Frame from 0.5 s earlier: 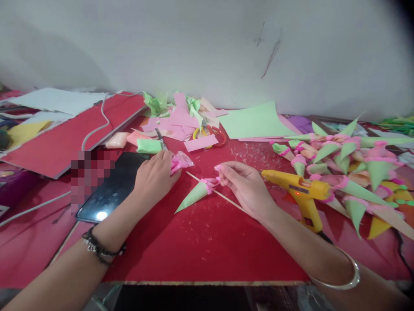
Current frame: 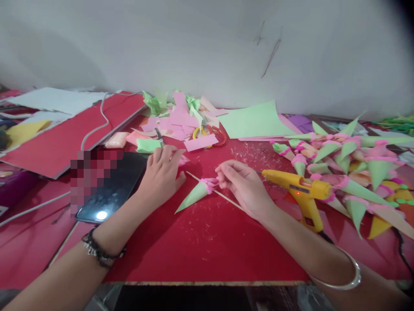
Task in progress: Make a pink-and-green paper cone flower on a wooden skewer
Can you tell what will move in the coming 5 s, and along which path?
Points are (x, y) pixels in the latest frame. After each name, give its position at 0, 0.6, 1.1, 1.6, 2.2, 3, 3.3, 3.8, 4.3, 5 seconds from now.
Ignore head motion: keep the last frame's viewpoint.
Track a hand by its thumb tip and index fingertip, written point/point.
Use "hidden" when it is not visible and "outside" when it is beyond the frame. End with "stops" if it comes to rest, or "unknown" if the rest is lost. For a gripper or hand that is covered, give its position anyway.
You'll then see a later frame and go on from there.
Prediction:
small plastic bag of pink clay: (183, 161) (172, 163) stops
green paper cone flower with pink top: (197, 194) (202, 189) (201, 189) (201, 189) (202, 189) (202, 189) (193, 194) (190, 192) (190, 190) (202, 183)
left hand: (183, 172)/(186, 153) (207, 187)/(205, 170) (205, 196)/(203, 182) (204, 196)/(201, 188) (203, 195)/(201, 186) (209, 189)/(206, 173) (110, 179)/(120, 168) (105, 203)/(97, 174) (104, 204)/(99, 175) (206, 200)/(207, 174)
right hand: (222, 167)/(219, 172) (224, 166)/(224, 178) (212, 178)/(211, 178) (208, 184)/(203, 185) (208, 183)/(206, 179) (210, 175)/(208, 178) (207, 178)/(206, 181) (207, 180)/(204, 182) (207, 180)/(204, 182) (207, 191)/(199, 178)

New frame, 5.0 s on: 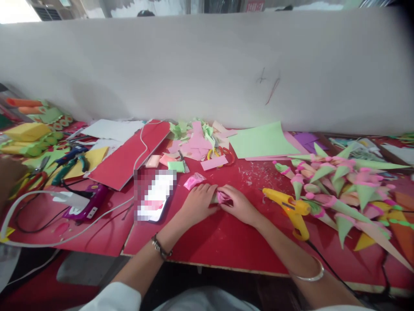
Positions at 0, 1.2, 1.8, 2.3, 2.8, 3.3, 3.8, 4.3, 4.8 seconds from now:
green paper cone flower with pink top: (217, 198) (215, 198) (216, 197) (215, 199) (215, 201) (216, 192) (220, 195) (223, 191) (353, 201)
left hand: (219, 210)/(220, 190) (217, 204)/(213, 197) (216, 202)/(213, 195) (224, 208)/(217, 195) (223, 206)/(219, 195) (216, 198)/(215, 178) (215, 202)/(221, 187) (198, 189)/(210, 176) (199, 186)/(209, 179)
right hand: (220, 203)/(214, 193) (220, 195)/(216, 192) (222, 191)/(218, 187) (219, 197)/(217, 192) (221, 204)/(218, 199) (218, 207)/(217, 188) (222, 201)/(219, 190) (232, 197)/(230, 187) (368, 216)/(379, 197)

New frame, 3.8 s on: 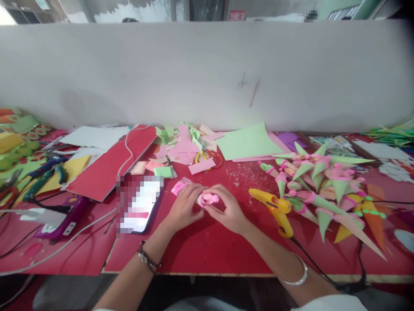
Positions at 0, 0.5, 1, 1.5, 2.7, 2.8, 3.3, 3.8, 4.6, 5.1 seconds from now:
green paper cone flower with pink top: (206, 200) (208, 196) (323, 198) (314, 187) hidden hidden hidden hidden hidden hidden
wooden skewer: (217, 209) (217, 209) (217, 209) (217, 209) (226, 215) (226, 215) (224, 218) stops
left hand: (203, 207)/(208, 191) (185, 195)/(197, 181) (186, 191)/(196, 184) (188, 192)/(199, 189) (205, 207)/(210, 205) (205, 206)/(208, 206) stops
right hand: (208, 205)/(204, 195) (217, 201)/(214, 192) (336, 212)/(344, 194) (321, 191)/(321, 183) (295, 151)/(291, 147) (268, 149)/(265, 149) (243, 161)/(242, 159) (243, 160)/(245, 160) (240, 161)/(244, 161) (238, 160)/(243, 161)

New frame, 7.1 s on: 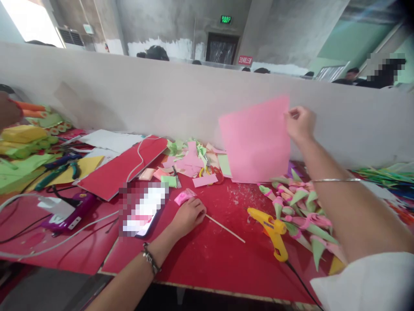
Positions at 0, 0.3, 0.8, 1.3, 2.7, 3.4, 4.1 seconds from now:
wooden skewer: (223, 227) (220, 216) (215, 210) (206, 200) stops
pink paper sheet: (256, 143) (268, 103) (270, 139) (275, 226) (250, 205) (246, 100) (230, 134)
pink paper sheet: hidden hidden hidden hidden (192, 245) (215, 263) (221, 267)
left hand: (205, 213)/(205, 215) (201, 209)/(201, 210) (175, 199)/(177, 196) (191, 246)/(188, 226) (167, 229)/(174, 232) (179, 279)/(176, 295) (184, 279)/(182, 297)
right hand: (286, 113)/(285, 116) (327, 75)/(317, 78) unknown

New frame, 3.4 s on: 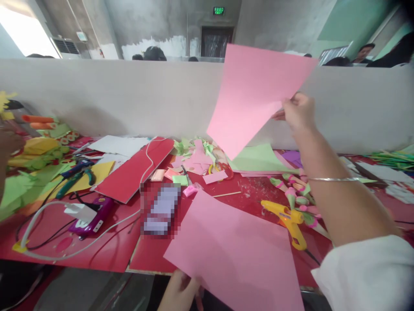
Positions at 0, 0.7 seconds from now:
pink paper sheet: (252, 93) (236, 128)
right hand: (282, 103)/(280, 102) (257, 131)/(255, 131)

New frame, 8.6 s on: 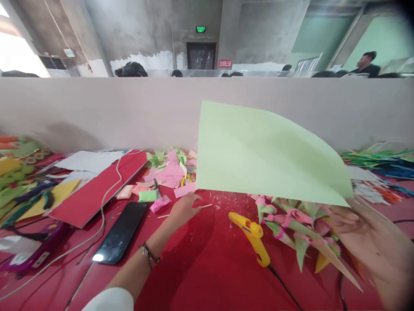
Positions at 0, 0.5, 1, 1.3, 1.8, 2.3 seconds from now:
wooden skewer: (188, 210) (180, 212) (172, 213) (168, 214) stops
light green paper sheet: hidden (234, 188) (167, 261) (180, 259) (176, 263) (159, 259)

